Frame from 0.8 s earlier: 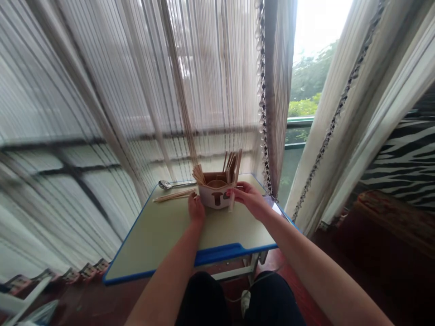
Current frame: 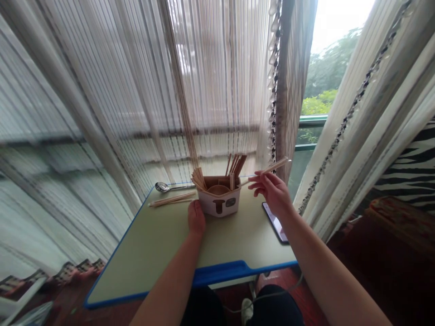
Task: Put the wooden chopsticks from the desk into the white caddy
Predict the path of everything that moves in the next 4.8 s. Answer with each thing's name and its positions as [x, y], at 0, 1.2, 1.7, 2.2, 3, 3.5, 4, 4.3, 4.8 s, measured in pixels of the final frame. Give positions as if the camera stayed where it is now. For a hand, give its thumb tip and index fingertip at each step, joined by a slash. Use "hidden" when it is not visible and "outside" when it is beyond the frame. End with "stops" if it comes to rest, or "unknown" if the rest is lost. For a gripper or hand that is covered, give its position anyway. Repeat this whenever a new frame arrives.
light wooden chopsticks: [264, 172] [248, 178] [256, 185] [247, 170] [236, 180] hidden hidden hidden hidden
left hand: [196, 202]/[201, 202] [197, 201]/[201, 204] [197, 200]/[201, 204] [198, 200]/[201, 203] [197, 200]/[199, 202] [160, 223]/[157, 222] stops
right hand: [262, 175]/[257, 174] [246, 185]/[248, 172] [251, 185]/[249, 181] [243, 174]/[238, 174] [239, 187]/[238, 183] [181, 205]/[176, 200] [177, 202]/[178, 201] [178, 202]/[179, 200] [175, 199]/[176, 200]

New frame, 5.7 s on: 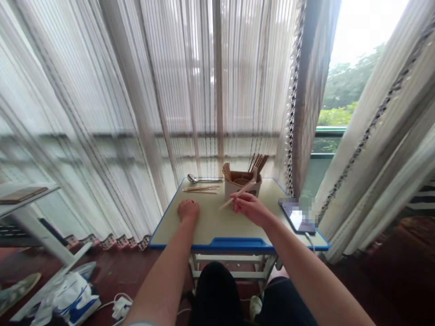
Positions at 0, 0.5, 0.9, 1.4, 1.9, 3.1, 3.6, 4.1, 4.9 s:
light wooden chopsticks: [238, 194] [242, 204] [259, 186] [268, 166] [259, 177] hidden hidden hidden hidden
light wooden chopsticks: hidden hidden hidden hidden hidden [201, 191] [201, 191] [200, 192] [219, 207]
left hand: [196, 203]/[194, 203] [195, 202]/[194, 203] [213, 193]/[210, 189] [224, 187]/[224, 185] [225, 186]/[224, 186] [223, 198]/[216, 193] [203, 202]/[197, 200] [203, 202]/[197, 200] [199, 203]/[199, 204]
right hand: [236, 199]/[231, 196] [242, 201]/[237, 202] [261, 181]/[258, 179] [270, 163]/[268, 161] [261, 177]/[258, 173] [248, 203]/[246, 197] [222, 206]/[214, 202] [213, 197]/[209, 193] [235, 213]/[232, 211]

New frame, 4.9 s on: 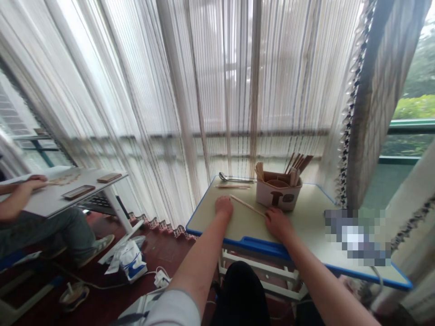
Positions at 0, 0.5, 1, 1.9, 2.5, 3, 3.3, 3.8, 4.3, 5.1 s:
light wooden chopsticks: [249, 206] [250, 203] [259, 202] [337, 191] [298, 156] [295, 153] [287, 164] [303, 180] stops
left hand: [229, 200]/[229, 200] [232, 199]/[231, 200] [239, 203]/[240, 203] [256, 190]/[253, 185] [262, 191]/[254, 187] [263, 191]/[256, 189] [262, 191]/[255, 188] [260, 189]/[255, 189] [224, 187]/[222, 185] [224, 191]/[220, 184]
right hand: [266, 215]/[263, 213] [271, 209]/[268, 206] [280, 206]/[279, 203] [325, 190]/[322, 189] [298, 154]/[296, 158] [294, 152]/[294, 155] [289, 164]/[288, 166] [289, 165]/[289, 166] [250, 177]/[244, 172] [240, 196]/[242, 188]

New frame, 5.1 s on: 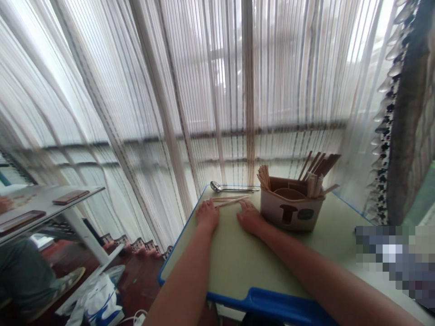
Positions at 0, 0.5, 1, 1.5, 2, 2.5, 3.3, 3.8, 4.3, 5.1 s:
light wooden chopsticks: [229, 203] [234, 205] [240, 198] [267, 182] [365, 179] [328, 184] [327, 189] stops
left hand: [217, 207]/[212, 198] [219, 206]/[220, 206] [227, 209]/[228, 210] [225, 211]/[229, 207] [224, 208]/[225, 207] stops
right hand: [238, 214]/[240, 201] [240, 213]/[238, 209] [242, 202]/[239, 202] [264, 183]/[260, 182] [356, 180]/[346, 180] [325, 186]/[323, 175] [327, 185]/[318, 184] [330, 183]/[320, 179] [325, 185]/[322, 176] [337, 193]/[350, 184]

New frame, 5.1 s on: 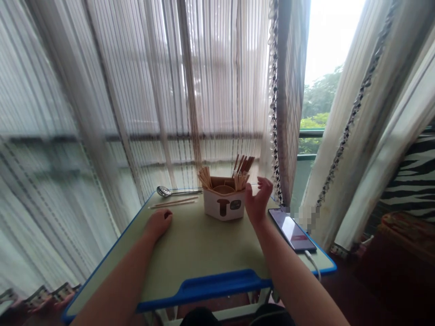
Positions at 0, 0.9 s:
left hand: [170, 216]/[171, 216] [156, 216]/[155, 216]
right hand: [249, 186]/[256, 179] [189, 206]/[185, 203]

